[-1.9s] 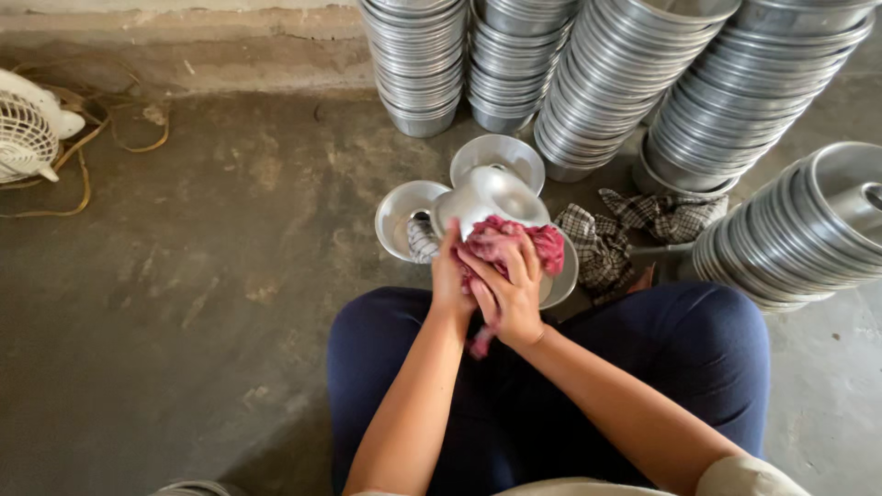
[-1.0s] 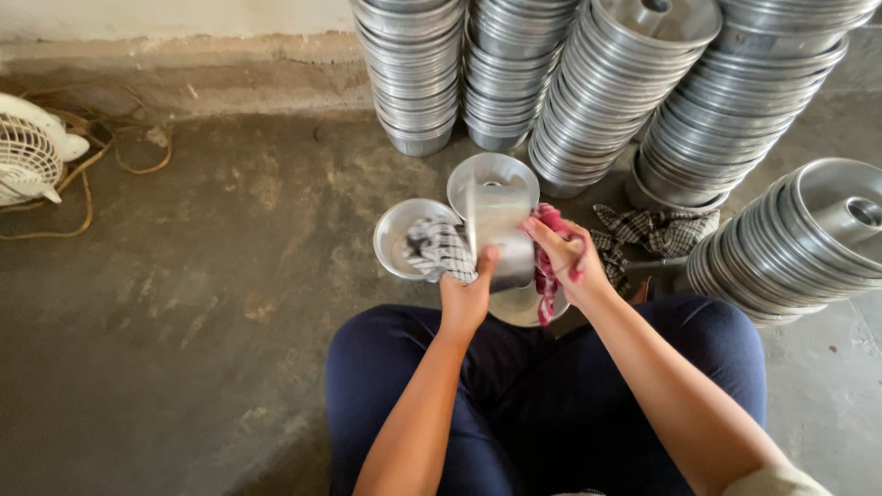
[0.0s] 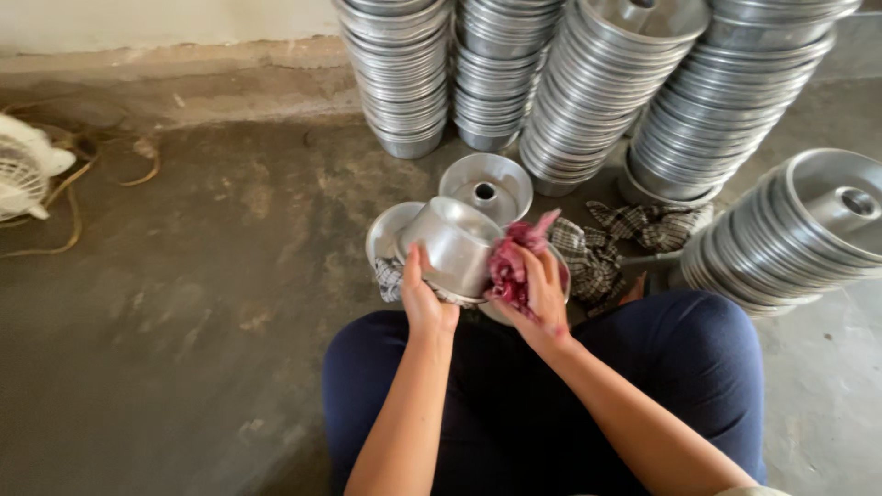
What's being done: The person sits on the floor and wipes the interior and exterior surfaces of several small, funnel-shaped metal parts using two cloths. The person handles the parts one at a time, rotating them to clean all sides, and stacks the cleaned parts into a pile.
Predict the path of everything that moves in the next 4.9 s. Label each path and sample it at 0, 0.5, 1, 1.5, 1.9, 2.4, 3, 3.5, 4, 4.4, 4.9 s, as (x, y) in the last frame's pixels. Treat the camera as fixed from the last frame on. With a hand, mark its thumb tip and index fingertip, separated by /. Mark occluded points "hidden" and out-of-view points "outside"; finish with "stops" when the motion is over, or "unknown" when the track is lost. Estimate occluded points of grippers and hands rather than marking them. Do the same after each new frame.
aluminium tube cake pan: (452, 248) (503, 218) outside (839, 193) stops
aluminium tube cake pan: (393, 234) (393, 234) (393, 234) (393, 234) (393, 234) (393, 234) (395, 236) (486, 197) (517, 223) (516, 218) (489, 231)
red patterned cloth: (517, 262) (575, 252) (830, 257) (864, 267) (571, 223) (425, 201) (434, 213) (546, 205) (574, 236) (575, 237) (551, 273)
black and white checkered cloth: (393, 280) (469, 258) (471, 279) (463, 280) (310, 251) (296, 239) (340, 223) (423, 209) (454, 231) (451, 225) (412, 239)
left hand: (412, 248)/(429, 237) (473, 250)/(486, 245) (459, 242)/(465, 249) (446, 241)/(453, 246) (358, 220)/(346, 207) (352, 247)/(345, 260) (360, 240)/(347, 243) (443, 246)/(426, 247) (454, 263)/(443, 265) (465, 257)/(447, 252) (446, 236)/(434, 211)
right hand: (493, 300)/(522, 251) (557, 253)/(576, 231) outside outside (598, 197)/(594, 176) (421, 208)/(433, 194) (430, 219)/(443, 195) (538, 206)/(539, 170) (569, 238)/(571, 222) (573, 236)/(573, 214) (539, 246)/(556, 224)

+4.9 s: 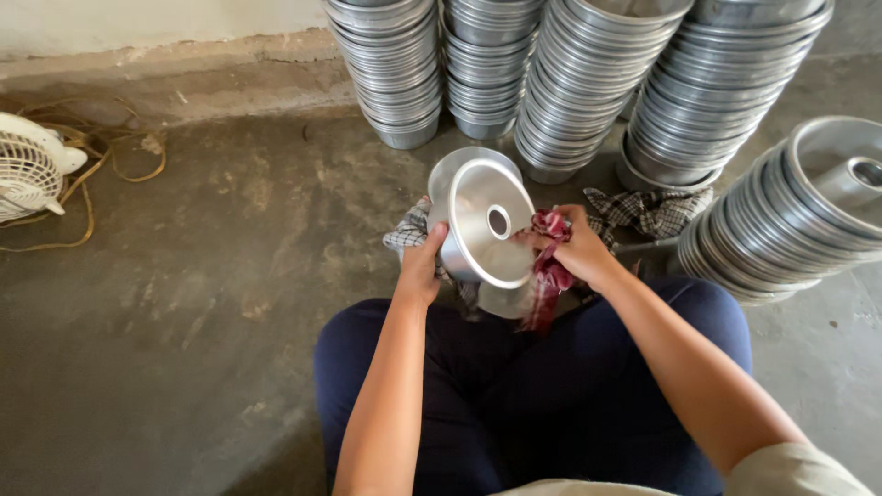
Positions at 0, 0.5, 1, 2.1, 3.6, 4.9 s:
aluminium tube cake pan: (488, 222) (495, 256) (495, 258) (498, 232) (492, 253) (489, 237)
red patterned cloth: (550, 262) (539, 219) (522, 285) (484, 260) (526, 217) (520, 228)
black and white checkered cloth: (411, 231) (435, 232) (434, 232) (418, 240) (425, 242) (431, 243)
left hand: (443, 227)/(434, 204) (493, 258)/(465, 205) (486, 255)/(462, 207) (445, 223)/(460, 216) (471, 243)/(479, 242) (481, 244)/(470, 223)
right hand: (537, 235)/(555, 213) (485, 256)/(482, 238) (490, 227)/(480, 230) (468, 289)/(467, 256) (502, 226)/(500, 222) (487, 227)/(483, 242)

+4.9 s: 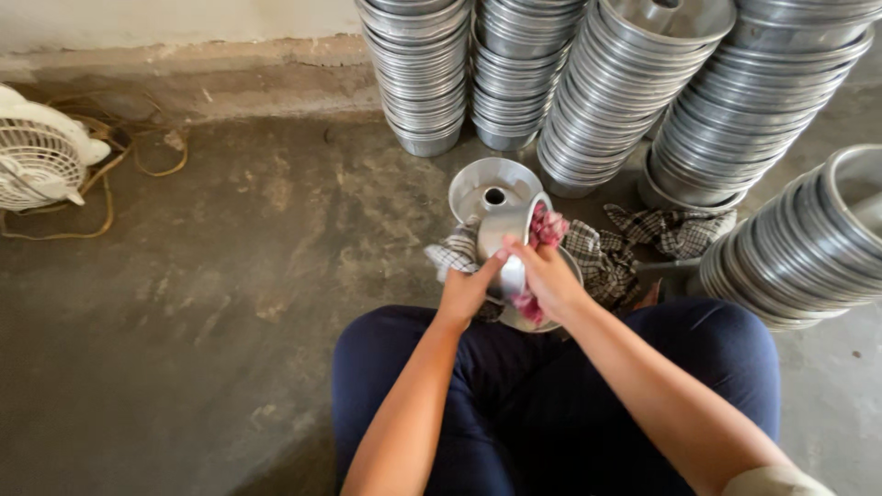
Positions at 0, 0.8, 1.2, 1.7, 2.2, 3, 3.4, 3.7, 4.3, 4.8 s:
aluminium tube cake pan: (511, 248) (509, 253) (507, 248) (511, 248) (512, 239) (503, 265) (506, 259) (495, 240) (507, 246) (516, 245)
red patterned cloth: (544, 241) (506, 270) (548, 230) (556, 214) (556, 215) (544, 255) (550, 307) (520, 298) (522, 308) (621, 231)
black and white checkered cloth: (453, 251) (436, 251) (462, 250) (468, 249) (464, 248) (444, 246) (450, 250) (414, 240) (417, 239) (437, 254)
left hand: (505, 255)/(492, 232) (472, 243)/(481, 247) (502, 257)/(501, 244) (512, 259)/(506, 239) (509, 262)/(506, 250) (487, 249)/(489, 241) (498, 261)/(480, 230) (454, 242)/(453, 232) (450, 234)/(459, 229) (447, 235)/(470, 228)
right hand: (511, 238)/(505, 253) (482, 306)/(485, 285) (518, 236)/(512, 241) (530, 216)/(515, 221) (536, 217)/(517, 228) (524, 288)/(513, 273) (543, 249)/(521, 250) (519, 275)/(511, 278) (504, 316)/(499, 305) (581, 219)/(580, 218)

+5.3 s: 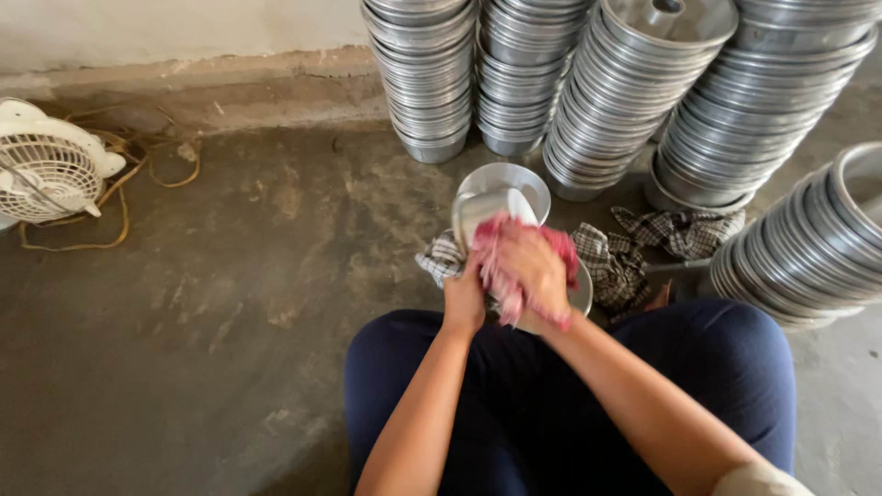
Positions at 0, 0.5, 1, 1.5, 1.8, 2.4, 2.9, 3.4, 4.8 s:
aluminium tube cake pan: (493, 231) (499, 238) (517, 209) outside (874, 187) stops
red patterned cloth: (524, 262) (563, 258) (603, 232) (881, 288) (797, 268) (542, 264) (597, 235) (664, 206) (627, 185)
black and white checkered cloth: (441, 258) (457, 265) (415, 245) (445, 260) (457, 257) (455, 254) (542, 235) (595, 202) (602, 187)
tall stack of nested tube pans: (627, 91) (627, 91) (627, 91) (627, 91) (627, 91) (627, 91) (627, 91) (627, 91) (650, 15)
left hand: (476, 248)/(487, 245) (508, 260)/(502, 257) (467, 245)/(455, 231) (477, 248)/(479, 237) (492, 255)/(493, 239) (514, 249)/(511, 252) (467, 150)/(465, 158) (538, 100)/(525, 113) (506, 101)/(527, 126)
right hand: (494, 275)/(494, 255) (520, 259)/(532, 255) (565, 223)/(577, 210) outside (836, 232)/(851, 230) (511, 287)/(512, 237) (572, 232)/(555, 219) (641, 182)/(627, 177) (629, 134)/(606, 148)

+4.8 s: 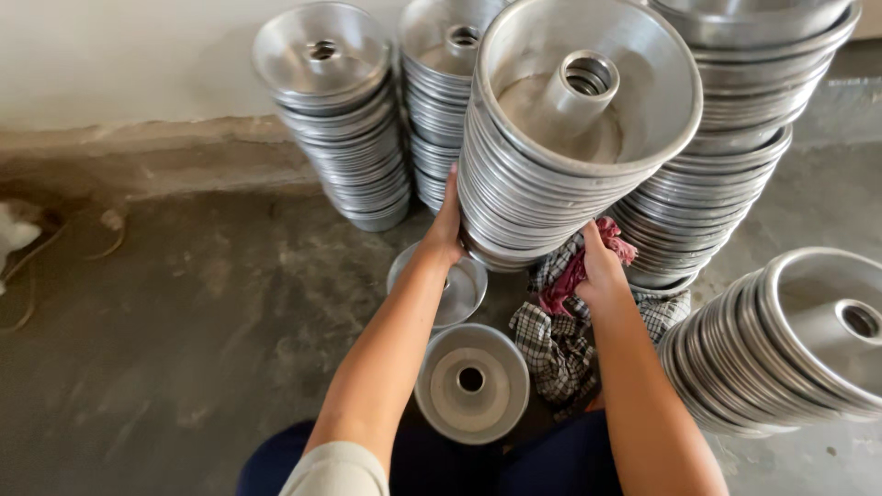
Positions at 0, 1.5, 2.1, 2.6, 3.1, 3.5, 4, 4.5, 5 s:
red patterned cloth: (586, 265) (377, 345) (265, 288) (235, 320) (199, 345) (190, 364) (258, 336) (257, 337) (238, 376)
black and white checkered cloth: (558, 265) (372, 355) (361, 317) (354, 337) (333, 351) (315, 356) (342, 362) (340, 365) (349, 402)
tall stack of nested tube pans: (558, 145) (258, 311) (72, 457) (69, 479) (52, 489) outside (69, 480) (94, 455) (69, 475)
left hand: (451, 172)/(482, 188) (243, 342)/(288, 331) (127, 307)/(108, 305) (104, 299)/(99, 296) (116, 327)/(73, 277) (127, 345)/(98, 301) (155, 354)/(128, 312) (159, 270)/(131, 262) (148, 272)/(137, 257)
right hand: (585, 212)/(565, 218) (364, 309)/(371, 311) (304, 264)/(334, 236) (289, 282)/(309, 265) (262, 307)/(276, 281) (264, 304)/(268, 270) (290, 314)/(308, 302) (281, 313)/(297, 296) (281, 343)/(295, 331)

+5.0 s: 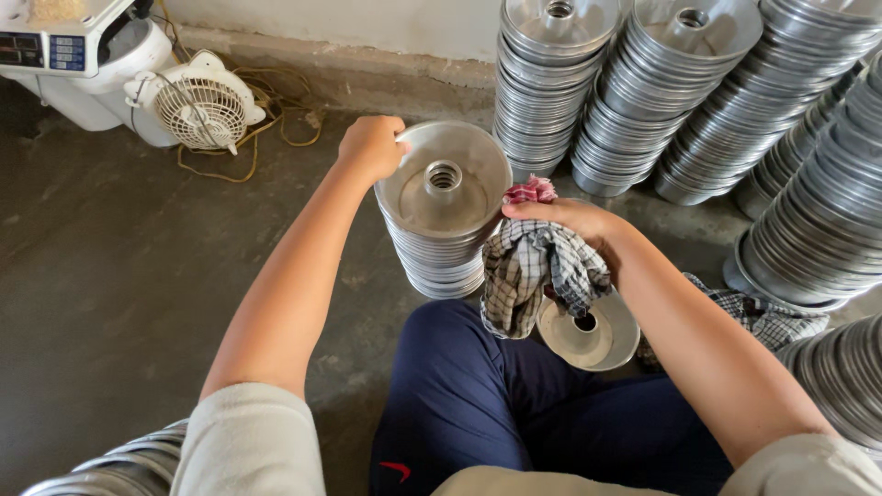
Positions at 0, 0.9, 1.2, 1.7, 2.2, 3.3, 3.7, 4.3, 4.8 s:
red patterned cloth: (532, 193) (506, 194) (502, 196) (483, 203) (560, 240) (506, 291) stops
black and white checkered cloth: (537, 271) (549, 216) (537, 230) (517, 255) (531, 256) hidden hidden hidden hidden
left hand: (408, 147)/(400, 136) (411, 221)/(387, 191) (410, 218)/(390, 189) (403, 223)/(385, 195) (404, 220)/(381, 194) (374, 166)/(396, 146) (388, 170)/(397, 148) (414, 240)/(387, 210) (413, 274)/(426, 287)
right hand: (515, 207)/(503, 214) (447, 230)/(450, 225) (458, 236)/(458, 233) (498, 206)/(476, 185) (558, 212)/(554, 217) (447, 129)/(475, 125) (455, 127)/(484, 130) (453, 253)/(463, 231) (453, 253)/(459, 230)

